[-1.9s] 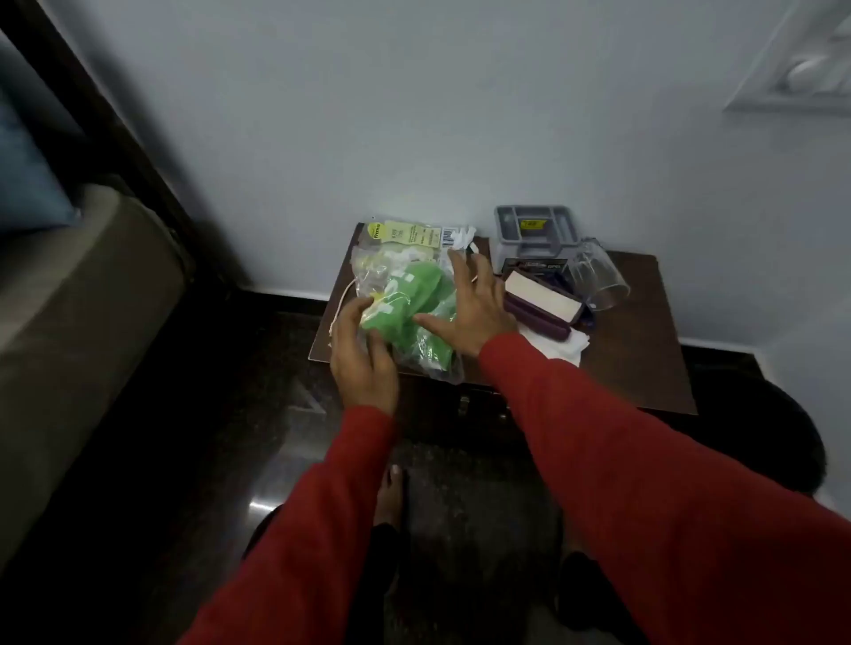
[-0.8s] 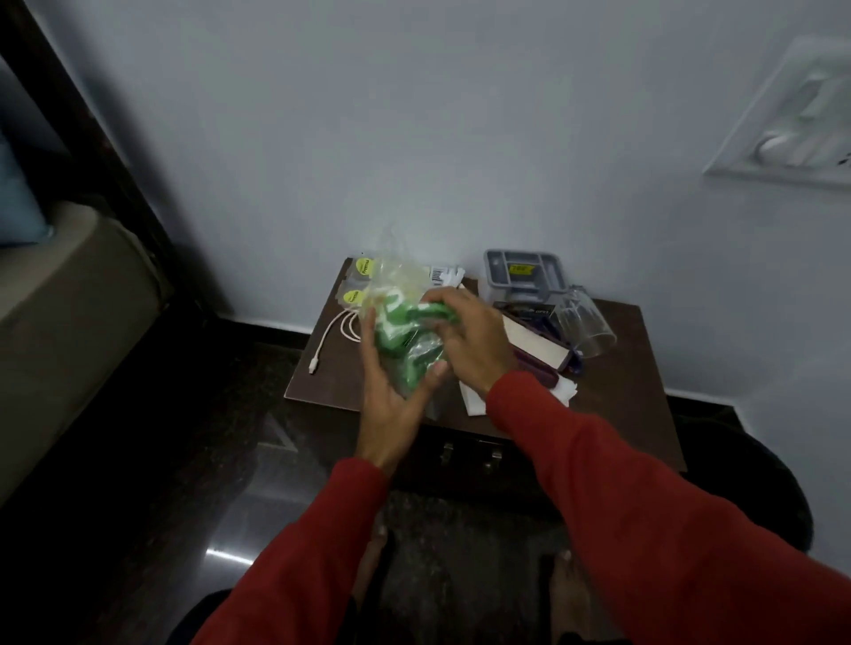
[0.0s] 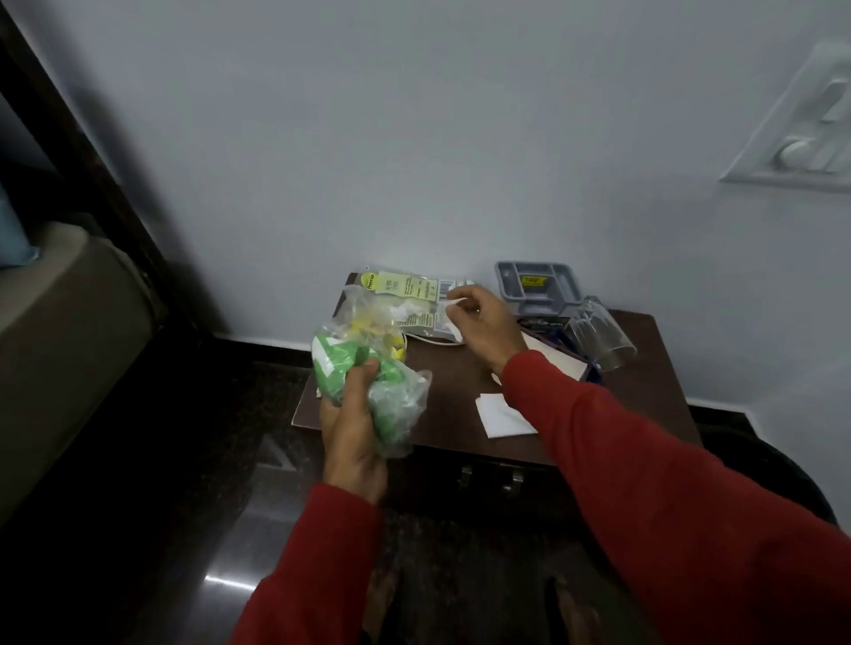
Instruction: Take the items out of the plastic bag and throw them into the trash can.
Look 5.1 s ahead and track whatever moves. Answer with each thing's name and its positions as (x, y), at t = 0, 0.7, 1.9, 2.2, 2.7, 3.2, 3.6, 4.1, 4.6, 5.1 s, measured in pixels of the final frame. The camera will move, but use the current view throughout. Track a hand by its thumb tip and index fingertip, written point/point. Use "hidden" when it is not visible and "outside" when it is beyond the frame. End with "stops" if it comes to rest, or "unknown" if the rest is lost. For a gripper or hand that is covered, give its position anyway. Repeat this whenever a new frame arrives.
bunch of green, yellow and clear plastic wrappers: (371, 372) (370, 355) (372, 346) (412, 360) (486, 404) (514, 448) (526, 438) (535, 440) (538, 439) (542, 442)
left hand: (375, 361)/(368, 354) (375, 338)/(364, 329) (381, 327)/(368, 324) (400, 340)/(434, 332) (486, 389)/(512, 389) (537, 429)/(532, 405) (543, 415)/(545, 400) (554, 407)/(544, 388) (549, 410)/(538, 389) (571, 426)/(574, 403)
right hand: (448, 306)/(446, 300) (393, 313)/(442, 280) (440, 282)/(422, 266) (458, 323)/(451, 324) (597, 386)/(589, 362) (562, 432)/(536, 395) (565, 427)/(537, 377) (579, 423)/(594, 380) (582, 414)/(604, 365) (526, 466)/(567, 379)

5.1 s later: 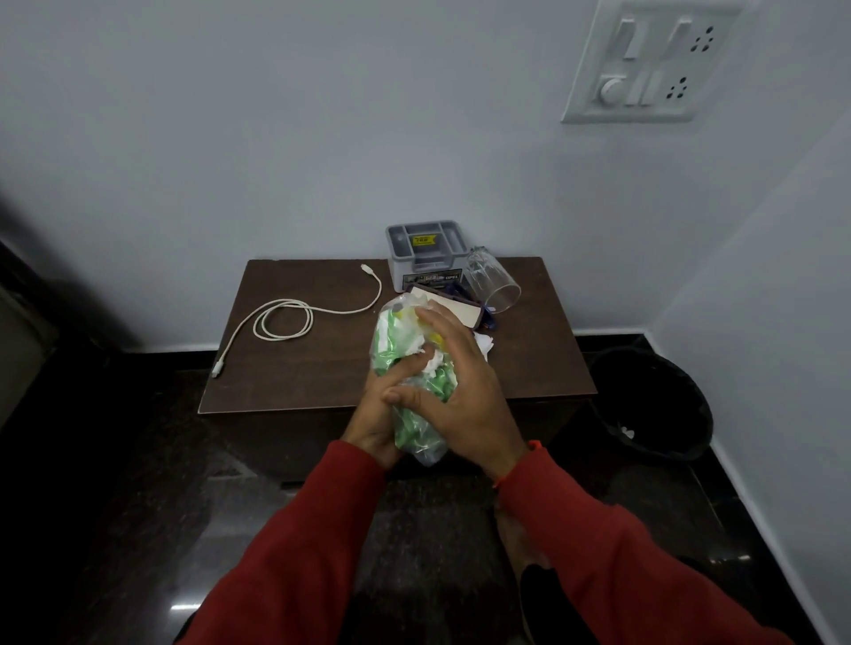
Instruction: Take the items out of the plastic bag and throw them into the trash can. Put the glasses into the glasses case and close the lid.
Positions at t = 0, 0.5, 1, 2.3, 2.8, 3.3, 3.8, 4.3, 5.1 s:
bunch of green, yellow and clear plastic wrappers: (414, 372) (468, 375) (508, 371) (585, 363) (611, 371) (672, 378) (653, 388) (617, 411) (630, 402)
left hand: (431, 352)/(442, 335) (476, 356)/(491, 335) (515, 363)/(529, 350) (582, 354)/(568, 327) (614, 364)/(600, 337) (610, 355)/(612, 350) (600, 350)/(598, 348) (582, 337)/(586, 339) (486, 318)/(507, 313)
right hand: (387, 390)/(418, 311) (462, 363)/(466, 324) (502, 374)/(510, 323) (596, 360)/(595, 327) (628, 361)/(626, 342) (687, 376)/(687, 366) (652, 394)/(654, 382) (636, 394)/(635, 381) (637, 304)/(630, 295)

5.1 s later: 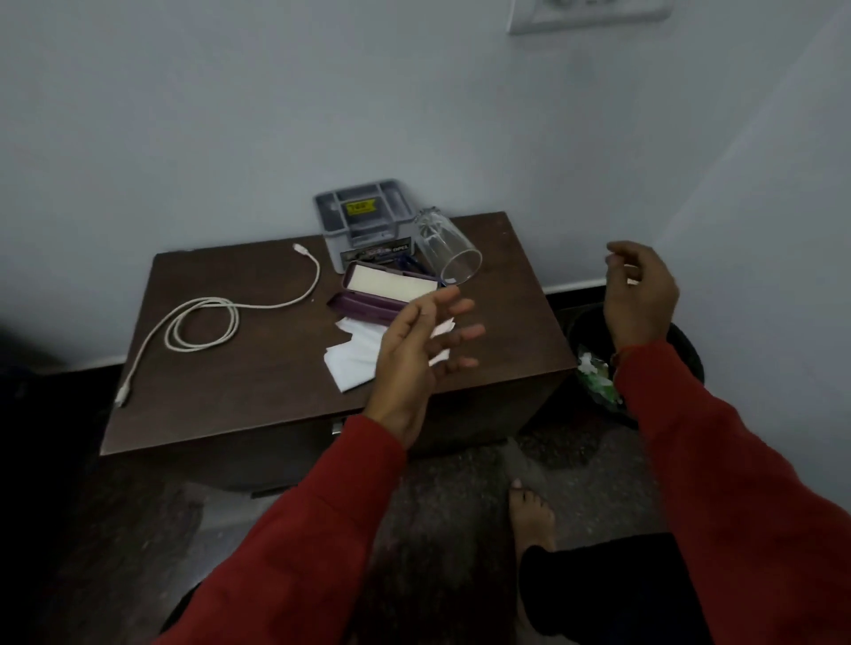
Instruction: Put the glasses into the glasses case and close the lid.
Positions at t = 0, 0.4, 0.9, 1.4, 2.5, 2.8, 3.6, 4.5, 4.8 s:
purple glasses case: (383, 293) (383, 293) (383, 293) (383, 293) (305, 335) (315, 344) (312, 348) (305, 343) (303, 346)
blue-framed glasses: (427, 281) (427, 281) (427, 281) (427, 281) (427, 281) (427, 281) (421, 281) (308, 332) (308, 336)
left hand: (431, 302)/(458, 292) (255, 340)/(283, 325) (226, 336)/(251, 328) (208, 348)/(227, 337) (238, 295)/(292, 305) (243, 300)/(279, 298) (235, 306)/(298, 302) (230, 309)/(287, 301) (228, 304)/(293, 310)
right hand: (616, 260)/(608, 249) (503, 278)/(489, 260) (391, 283)/(379, 267) (400, 265)/(390, 254) (313, 345)/(316, 346) (360, 307)/(356, 314) (434, 299)/(434, 290) (339, 356)/(334, 337) (332, 347)/(322, 321)

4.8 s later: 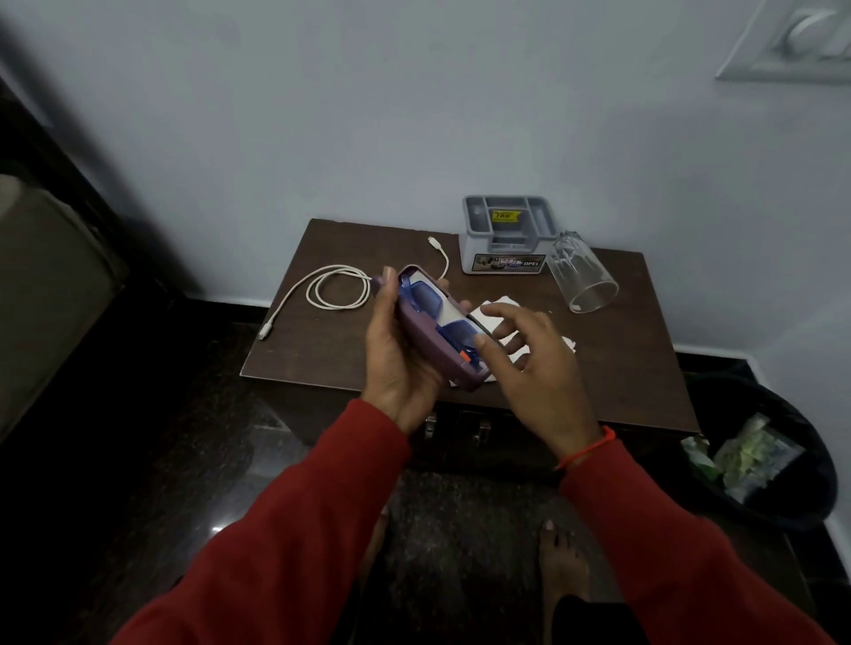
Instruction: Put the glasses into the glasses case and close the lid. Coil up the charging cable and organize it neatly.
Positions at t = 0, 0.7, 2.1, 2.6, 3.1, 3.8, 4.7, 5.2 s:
purple glasses case: (439, 328) (427, 340) (495, 283) stops
white charging cable: (339, 287) (339, 287) (339, 287) (339, 287) (339, 287) (349, 285) (358, 250) (508, 217)
left hand: (399, 272)/(444, 292) (441, 288)/(430, 293) (416, 284)/(459, 298) (401, 272)/(438, 281) (317, 273)/(335, 264) (301, 271)/(321, 265) (315, 281)/(319, 282) (440, 318)/(445, 296)
right hand: (477, 335)/(478, 309) (445, 362)/(454, 344) (529, 274)/(539, 277) (517, 271)/(539, 256) (376, 275)/(369, 249) (362, 306)/(366, 306) (391, 245)/(383, 247) (532, 247)/(515, 245)

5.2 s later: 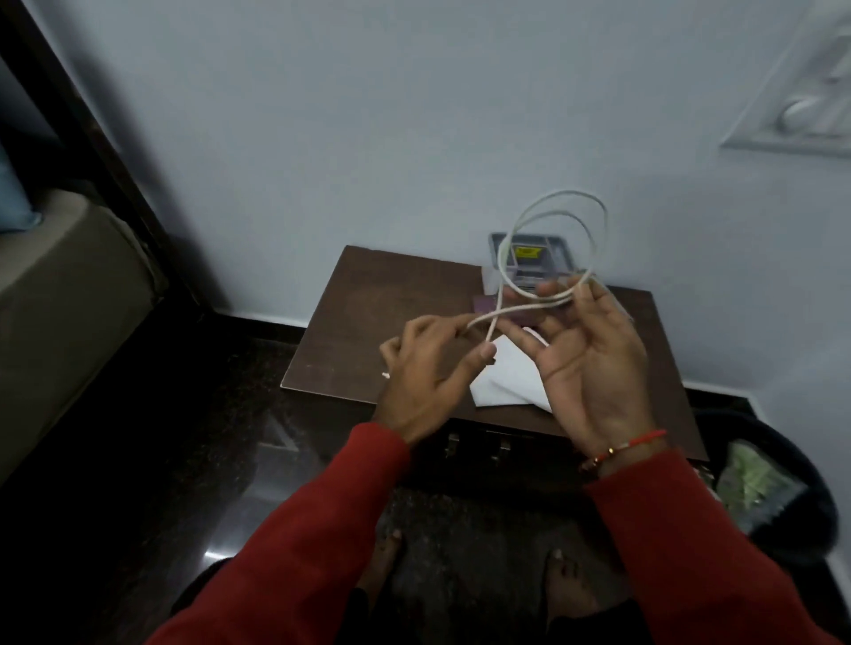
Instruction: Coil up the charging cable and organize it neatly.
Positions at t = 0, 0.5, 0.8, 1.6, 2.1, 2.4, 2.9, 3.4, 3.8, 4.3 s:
white charging cable: (548, 259) (571, 317) (546, 323) (585, 326) (525, 363) (505, 409) (556, 363) (531, 373) (477, 357) (481, 344)
left hand: (485, 343)/(487, 324) (526, 374)/(536, 361) (465, 317)/(470, 317) (483, 348)/(488, 378) (438, 229)/(475, 206) (460, 276)/(462, 242) (540, 356)/(535, 400) (530, 322)/(529, 362) (469, 299)/(488, 314) (475, 302)/(496, 293)
right hand: (570, 286)/(557, 284) (607, 342)/(592, 331) (638, 317)/(630, 309) (675, 303)/(664, 311) (531, 390)/(523, 406) (503, 429)/(501, 438) (559, 357)/(553, 357) (516, 387)/(505, 399) (486, 401)/(492, 434) (510, 379)/(511, 421)

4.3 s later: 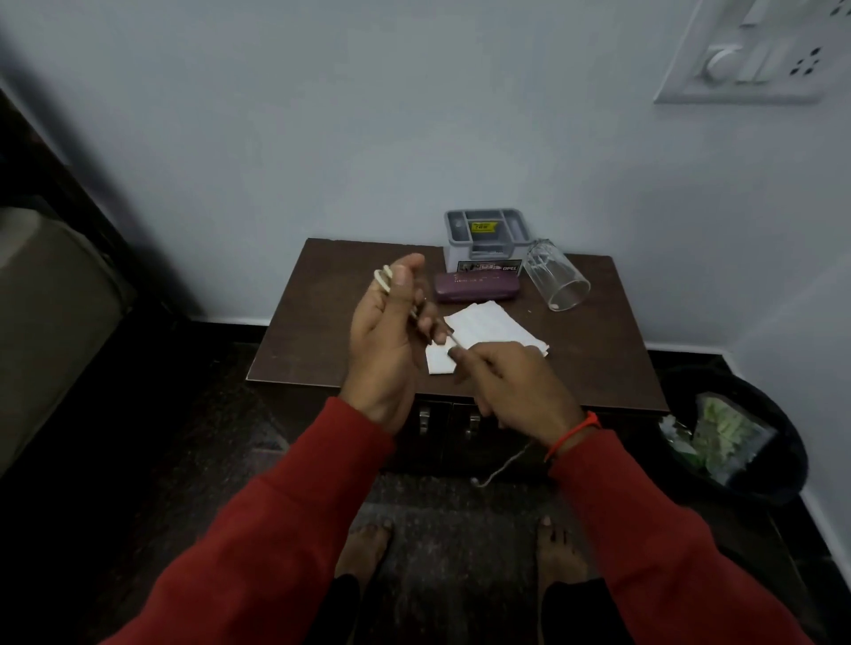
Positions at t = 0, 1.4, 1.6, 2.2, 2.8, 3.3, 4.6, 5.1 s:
white charging cable: (415, 309) (353, 310) (374, 305) (419, 317) (460, 361) (446, 358) (469, 356) (498, 346)
left hand: (405, 269)/(425, 258) (334, 275)/(346, 263) (382, 297)/(393, 309) (408, 287)/(438, 304) (461, 327)/(462, 386) (438, 308)/(415, 353) (447, 326)/(460, 344) (454, 342)/(470, 335)
right hand: (453, 343)/(459, 384) (433, 405)/(423, 414) (445, 344)/(438, 345) (461, 363)/(446, 367) (483, 333)/(490, 333) (470, 335)/(444, 340) (491, 324)/(471, 324) (524, 315)/(505, 311)

